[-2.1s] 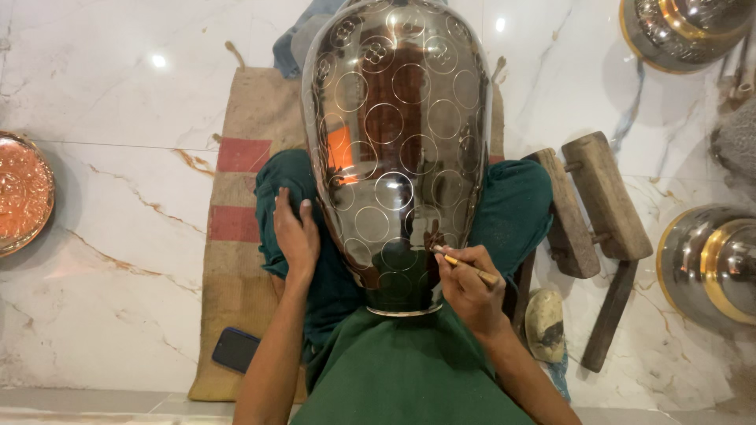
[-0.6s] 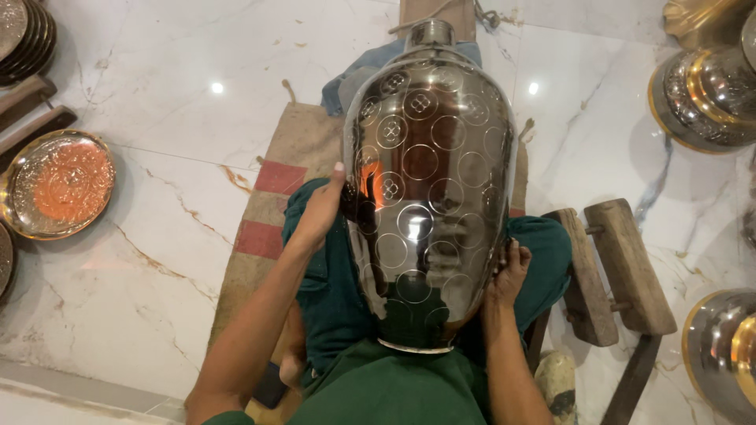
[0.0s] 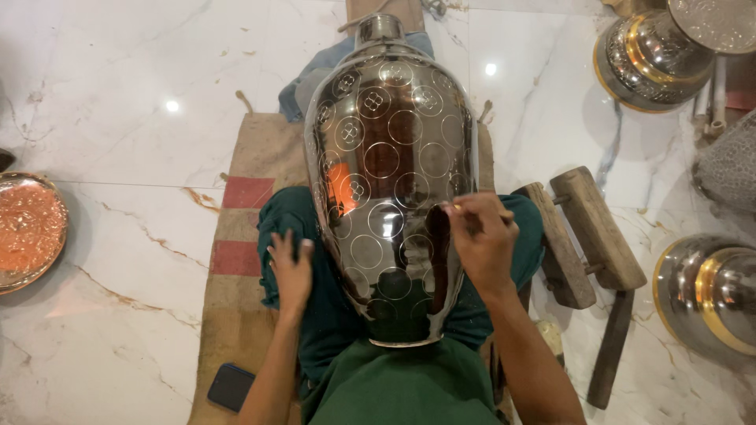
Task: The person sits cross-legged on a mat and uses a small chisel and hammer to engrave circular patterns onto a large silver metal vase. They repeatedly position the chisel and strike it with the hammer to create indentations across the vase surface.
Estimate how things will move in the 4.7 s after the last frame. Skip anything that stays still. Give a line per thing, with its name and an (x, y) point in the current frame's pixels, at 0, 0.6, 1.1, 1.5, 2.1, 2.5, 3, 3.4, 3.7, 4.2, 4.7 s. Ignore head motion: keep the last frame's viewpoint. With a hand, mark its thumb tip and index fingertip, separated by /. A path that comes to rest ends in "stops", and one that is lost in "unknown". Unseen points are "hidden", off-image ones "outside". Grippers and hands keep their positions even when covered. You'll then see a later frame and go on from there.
small wooden-handled chisel: (477, 210) (476, 199) (477, 201) (474, 208) (474, 209) (471, 227) (470, 233) (469, 233) (468, 234) (469, 241) (486, 271)
right hand: (451, 209)/(461, 210) (446, 196)/(463, 208) (447, 196)/(463, 210) (441, 202)/(468, 222) (443, 205)/(468, 227) (440, 221)/(463, 238) (441, 229)/(463, 243) (441, 236)/(461, 242) (439, 240)/(462, 245) (446, 248)/(462, 252) (455, 266)/(469, 273)

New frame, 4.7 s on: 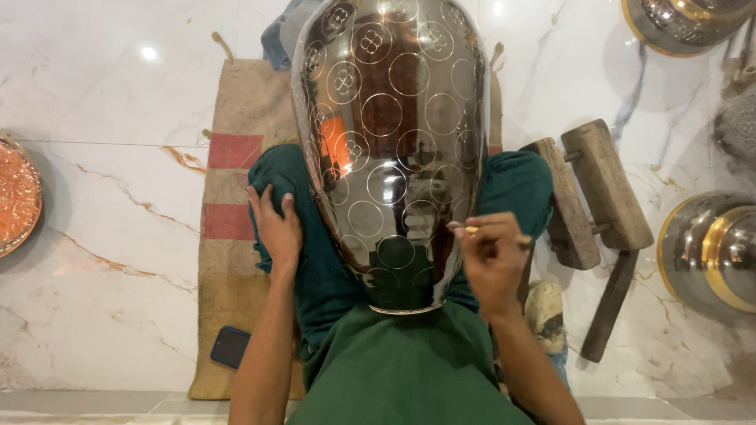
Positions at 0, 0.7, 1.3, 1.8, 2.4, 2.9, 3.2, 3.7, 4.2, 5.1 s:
small wooden-handled chisel: (490, 234) (479, 244) (473, 248) (478, 252) (502, 198) (487, 198) (488, 193) (491, 192) (524, 208) (473, 148)
left hand: (287, 196)/(269, 186) (291, 194)/(272, 185) (291, 194)/(272, 185) (292, 195)/(275, 185) (300, 153)/(298, 144) (290, 158)/(322, 155) (301, 154)/(336, 156) (297, 154)/(313, 153) (283, 174)/(282, 161) (287, 179)/(281, 167)
right hand: (458, 228)/(472, 235) (447, 231)/(465, 250) (442, 239)/(461, 261) (447, 248)/(463, 261) (520, 181)/(517, 182) (506, 179)/(504, 180) (502, 178)/(500, 178) (499, 173)/(501, 176) (495, 203)/(504, 203) (441, 146)/(457, 154)

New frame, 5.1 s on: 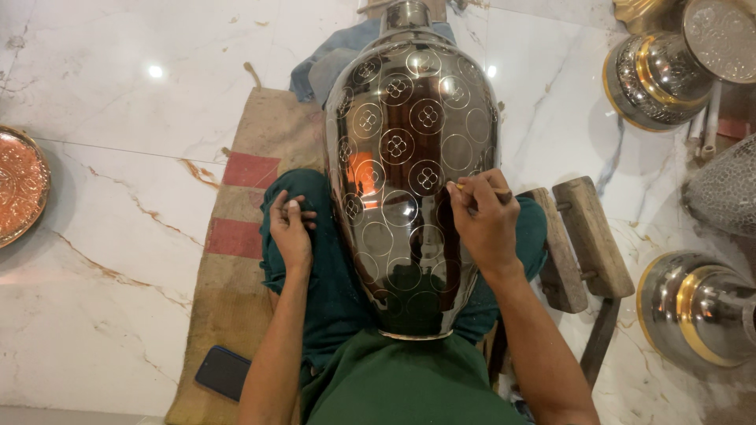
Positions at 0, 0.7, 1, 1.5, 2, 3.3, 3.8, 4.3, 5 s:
small wooden-handled chisel: (480, 190) (479, 198) (478, 202) (478, 209) (502, 184) (476, 166) (508, 172) (470, 235) (473, 230)
right hand: (450, 185)/(465, 194) (449, 191)/(460, 199) (448, 195)/(469, 213) (448, 203)/(469, 223) (468, 177)/(490, 187) (449, 168)/(468, 173) (480, 174)/(497, 170) (443, 234)/(456, 238) (446, 232)/(468, 238)

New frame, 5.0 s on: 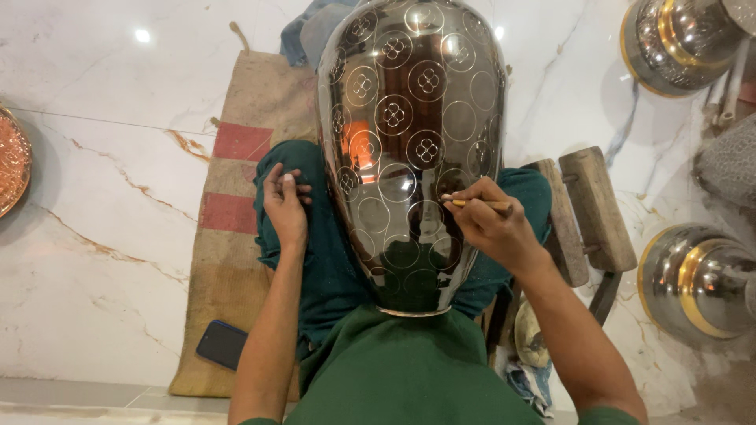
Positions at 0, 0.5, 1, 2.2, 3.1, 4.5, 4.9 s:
small wooden-handled chisel: (475, 204) (468, 207) (472, 209) (455, 253) (473, 249) (466, 263) (462, 289)
right hand: (447, 206)/(469, 213) (441, 209)/(461, 215) (446, 213)/(465, 219) (430, 242)/(441, 251) (443, 237)/(461, 258) (441, 254)/(453, 267) (437, 284)/(447, 288)

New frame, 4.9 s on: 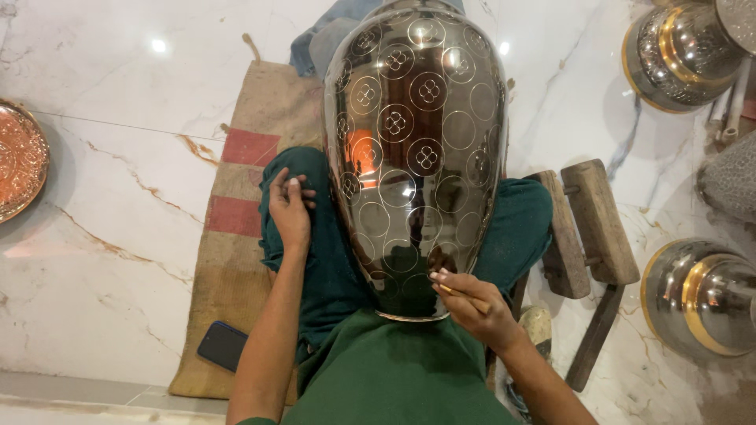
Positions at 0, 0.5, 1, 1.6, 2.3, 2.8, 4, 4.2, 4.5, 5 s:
small wooden-handled chisel: (462, 297) (462, 292) (465, 290) (465, 295) (514, 289) (463, 285) stops
left hand: (294, 180)/(288, 169) (294, 181)/(287, 169) (294, 181)/(288, 170) (292, 181)/(287, 170) (280, 181)/(274, 171) (266, 177)/(258, 165) stops
right hand: (437, 292)/(447, 296) (442, 287)/(447, 286) (442, 286)/(447, 287) (442, 287)/(446, 286) (490, 286)/(506, 299) (436, 284)/(449, 290) (429, 285)/(436, 284) (432, 286)/(441, 284) (430, 281)/(440, 283) (436, 285)/(443, 286)

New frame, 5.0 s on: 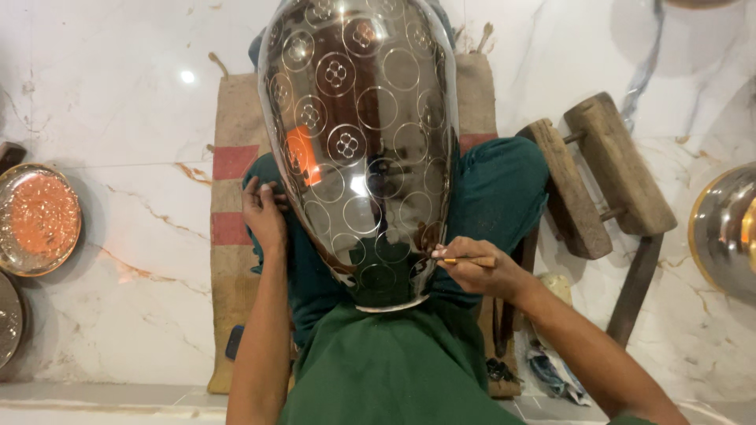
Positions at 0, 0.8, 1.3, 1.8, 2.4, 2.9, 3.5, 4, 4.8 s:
large silver metal vase: (360, 136) (381, 131) (379, 135) (370, 134) stops
small wooden-handled chisel: (464, 261) (511, 140) (501, 150) (540, 175) (476, 258) (470, 259) (470, 262) (471, 262) (486, 261)
left hand: (265, 185)/(257, 175) (316, 180)/(327, 167) (305, 170)/(306, 142) (284, 171)/(267, 146) (300, 182)/(290, 170) stops
right hand: (441, 265)/(446, 265) (519, 122)/(522, 130) (502, 125)/(498, 127) (524, 162)/(537, 167) (449, 257)/(458, 263) (445, 257)/(448, 257) (444, 257)/(449, 262) (446, 262)/(446, 265) (458, 264)/(471, 270)

